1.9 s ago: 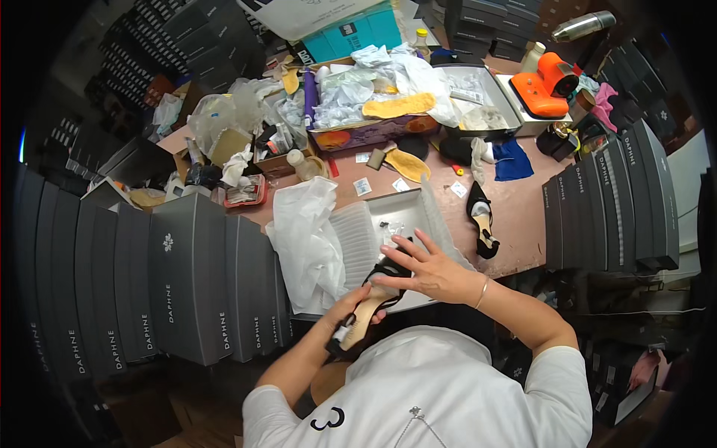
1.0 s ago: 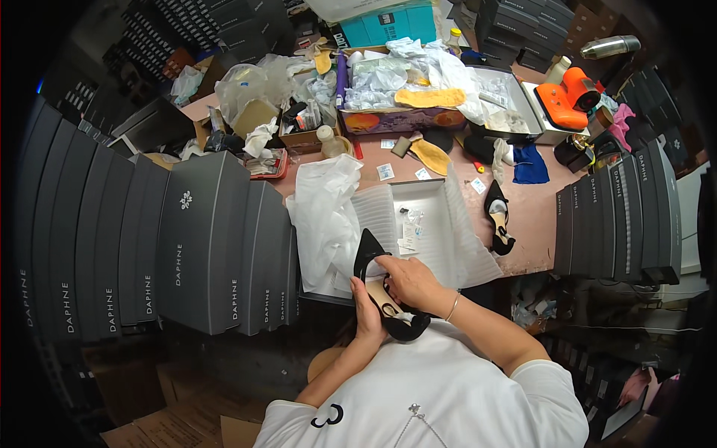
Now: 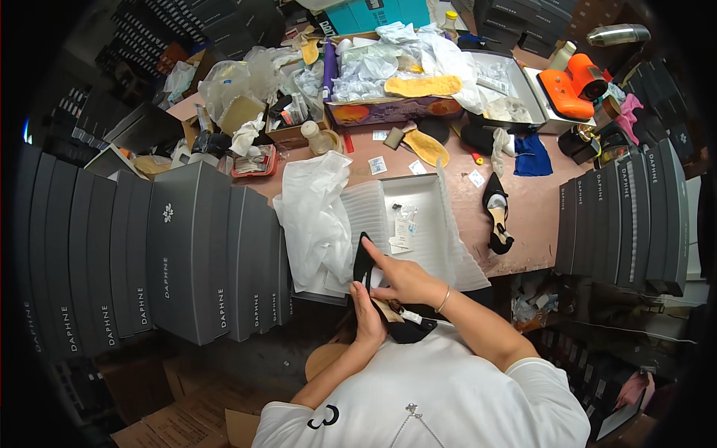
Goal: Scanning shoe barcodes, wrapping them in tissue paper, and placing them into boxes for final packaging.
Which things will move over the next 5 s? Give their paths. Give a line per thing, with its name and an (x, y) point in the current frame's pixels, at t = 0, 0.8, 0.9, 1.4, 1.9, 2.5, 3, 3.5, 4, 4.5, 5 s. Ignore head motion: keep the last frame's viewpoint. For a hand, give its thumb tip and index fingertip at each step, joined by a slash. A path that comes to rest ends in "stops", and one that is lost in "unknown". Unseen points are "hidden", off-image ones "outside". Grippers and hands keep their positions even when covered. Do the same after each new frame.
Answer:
black pointed high-heeled shoe: (384, 296) (387, 273) (387, 283) (365, 278) (379, 301) (388, 302) (385, 300) (380, 268) (378, 281) (379, 273) (384, 298)
white shoe toe insert: hidden hidden (419, 204) (419, 204) (419, 204) (419, 204) (420, 200) (386, 260) (368, 264) stops
pale blue shoe insert: (378, 277) (413, 239) stops
left hand: (352, 283)/(368, 277) (352, 260)/(385, 263) (355, 267)/(387, 268) (328, 268)/(355, 254) (344, 253)/(356, 253) (346, 247)/(360, 249) (346, 273)/(390, 266) (352, 266)/(383, 259) (367, 271)/(380, 272) (371, 264)/(385, 264) (372, 280)/(388, 284)
right hand: (374, 293)/(369, 239) (392, 263)/(391, 255) (386, 268)/(387, 264) (356, 276)/(358, 262) (346, 302)/(364, 293) (354, 305)/(369, 291) (412, 217)/(411, 203) (410, 269)/(405, 259) (418, 210)/(412, 200) (387, 276)/(383, 262) (369, 269)/(366, 226)

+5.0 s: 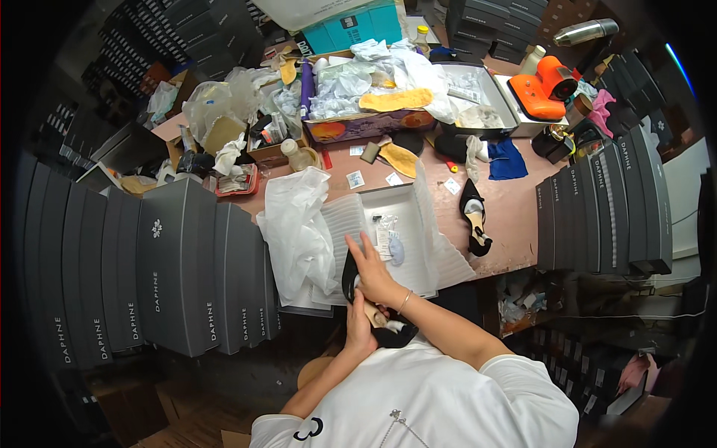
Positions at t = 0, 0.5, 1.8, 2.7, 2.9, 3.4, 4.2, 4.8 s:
black pointed high-heeled shoe: (369, 306) (357, 288) (328, 275) (377, 265) (374, 266) (371, 278) (434, 227) (425, 249)
white tissue shoe bag: (298, 234) (298, 234) (298, 234) (298, 234) (298, 234) (298, 234) (316, 205) (308, 225)
pale blue shoe insert: (395, 249) (373, 270) hidden hidden hidden hidden hidden hidden
left hand: (356, 288)/(372, 292) (337, 279)/(360, 279) (332, 262)/(362, 250) (314, 252)/(334, 246) (310, 253)/(328, 255) (302, 252)/(319, 252) (302, 188)/(293, 184) (297, 238)/(294, 223)
right hand: (353, 279)/(348, 236) (379, 280)/(374, 260) (367, 313)/(358, 280) (421, 245)/(397, 250) (425, 239)/(403, 247) (434, 249)/(393, 258) (475, 263)/(435, 228) (486, 276)/(433, 257)

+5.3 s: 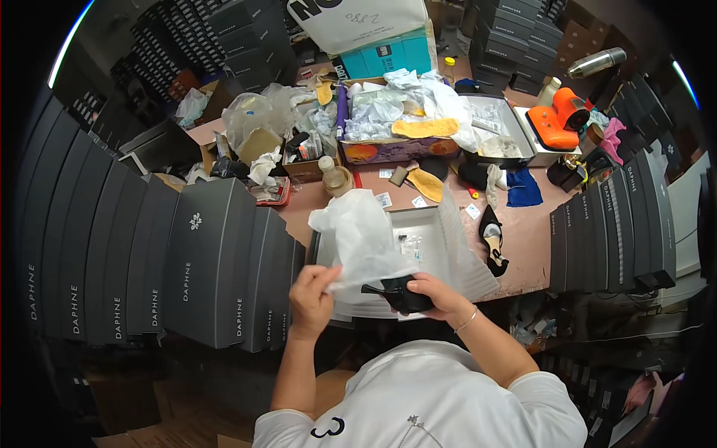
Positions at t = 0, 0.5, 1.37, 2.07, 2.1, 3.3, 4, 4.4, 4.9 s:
black pointed high-heeled shoe: (394, 287) (385, 249) (417, 268) hidden hidden hidden hidden hidden hidden
black pointed high-heeled shoe: (493, 240) (493, 240) (493, 240) (493, 240) (493, 240) (486, 242) (467, 316) (430, 283) (407, 280)
white tissue shoe bag: (363, 244) (396, 272) (415, 271) (425, 305) (425, 305) hidden hidden hidden hidden
white tissue shoe bag: hidden (341, 227) (341, 227) (341, 227) (341, 227) (425, 247) (408, 228) (385, 257) (362, 258)
white ribbed foam sheet: (364, 300) (364, 300) (364, 300) (421, 240) (422, 238) (473, 260) stops
left hand: (329, 286)/(340, 269) (427, 365)/(446, 352) (385, 328)/(386, 320) (425, 286)/(424, 278) (425, 286)/(424, 279) (435, 289)/(429, 266) (384, 250)/(379, 248) (359, 304)/(356, 289) (377, 308)/(383, 300)
right hand: (408, 285)/(387, 284) (371, 288)/(381, 250) (414, 287)/(415, 274) (507, 264)/(514, 240) (507, 268)/(515, 242) (526, 264)/(510, 252) (541, 313)/(495, 319) (463, 279)/(441, 282) (442, 273)/(414, 273)

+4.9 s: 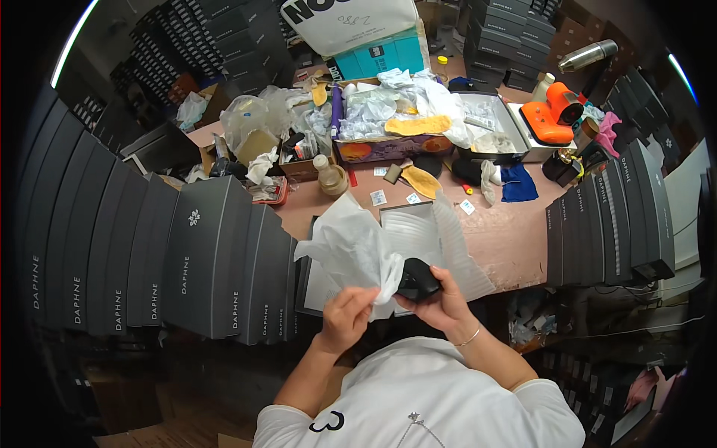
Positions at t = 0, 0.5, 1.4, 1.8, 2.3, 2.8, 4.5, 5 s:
black pointed high-heeled shoe: (400, 272) (392, 243) (411, 243) (416, 256) hidden hidden hidden hidden
gray shoebox base: (412, 253) (412, 253) (412, 253) (412, 253) (409, 261) (398, 271) hidden hidden
gray DAPHNE shoebox lid: (323, 273) (323, 273) (323, 273) (336, 257) (439, 259) (399, 268) hidden hidden
gray shoebox base: hidden hidden hidden hidden hidden hidden (226, 258) (306, 259)
gray DAPHNE shoebox lid: (195, 255) (195, 255) (195, 255) (195, 255) (195, 255) (195, 255) (195, 255) (300, 255)
white tissue shoe bag: (353, 249) (404, 260) (411, 245) (416, 258) (416, 258) hidden hidden hidden
left hand: (369, 299)/(375, 291) (436, 351)/(437, 332) (411, 267)/(400, 249) (350, 282)/(344, 278) (411, 278)/(400, 264) (371, 287)/(378, 287) (170, 274)/(153, 274) (298, 303)/(290, 315)
right hand: (434, 266)/(407, 266) (381, 283)/(383, 255) (417, 276)/(432, 251) (465, 260)/(472, 241) (458, 263)/(458, 257) (420, 275)/(424, 272) (606, 150)/(609, 120) (387, 270)/(365, 264)

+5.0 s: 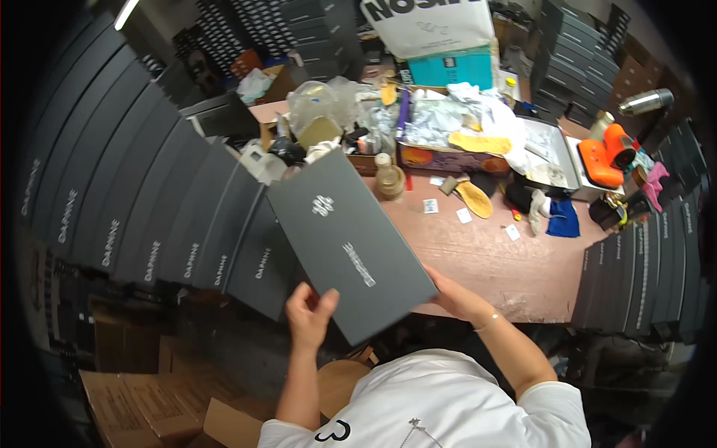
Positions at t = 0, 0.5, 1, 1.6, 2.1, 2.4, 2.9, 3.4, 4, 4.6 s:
black pointed high-heeled shoe: hidden hidden hidden (442, 264) (426, 254) (427, 257) (466, 245) (440, 285) (420, 319) (420, 319)
gray shoebox base: (354, 251) (457, 267) (451, 268) stops
gray DAPHNE shoebox lid: (351, 245) (459, 256) (383, 265) stops
white tissue shoe bag: hidden hidden hidden (445, 266) (424, 269) (407, 289) (376, 264) (370, 247) stops
white ribbed foam sheet: hidden hidden (458, 258) (418, 248) (426, 233) stops
pale blue shoe insert: hidden hidden hidden hidden hidden hidden hidden (460, 271) (420, 293) (422, 291)
left hand: (337, 291)/(325, 301) (413, 281)/(414, 277) (421, 314)/(422, 304) (412, 281)/(404, 270) (399, 282)/(403, 279) (384, 273)/(400, 272) (309, 245)/(331, 239) (403, 245)/(409, 246) (400, 292)/(431, 301) (397, 296)/(427, 300)
right hand: (430, 277)/(408, 266) (484, 282)/(478, 286) (462, 283)/(463, 275) (436, 293)/(441, 281) (434, 271)/(439, 257) (398, 318)/(396, 307) (493, 263)/(494, 263) (483, 269)/(482, 274) (423, 305)/(419, 274) (424, 308)/(422, 284)

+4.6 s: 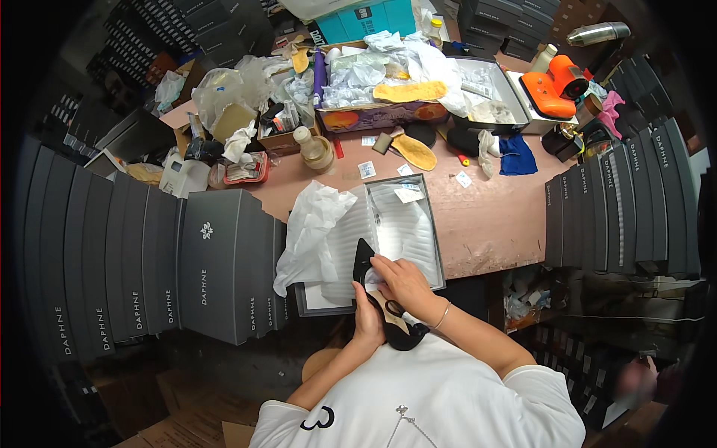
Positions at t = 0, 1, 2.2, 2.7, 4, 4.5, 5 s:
black pointed high-heeled shoe: (383, 298) (383, 295) (377, 291) (361, 276) (369, 309) (377, 305) (384, 310)
pale blue shoe insert: (374, 277) (370, 278) (394, 233) stops
left hand: (352, 281)/(387, 275) (352, 282)/(387, 280) (342, 273)/(374, 264) (329, 266)/(360, 258) (341, 266)/(344, 258) (346, 261)/(353, 254) (352, 278)/(376, 278)
right hand: (385, 286)/(376, 262) (385, 292)/(374, 249) (369, 279)/(368, 274) (358, 275)/(361, 259) (346, 314)/(349, 303) (342, 304)/(352, 290) (397, 253)/(397, 245)

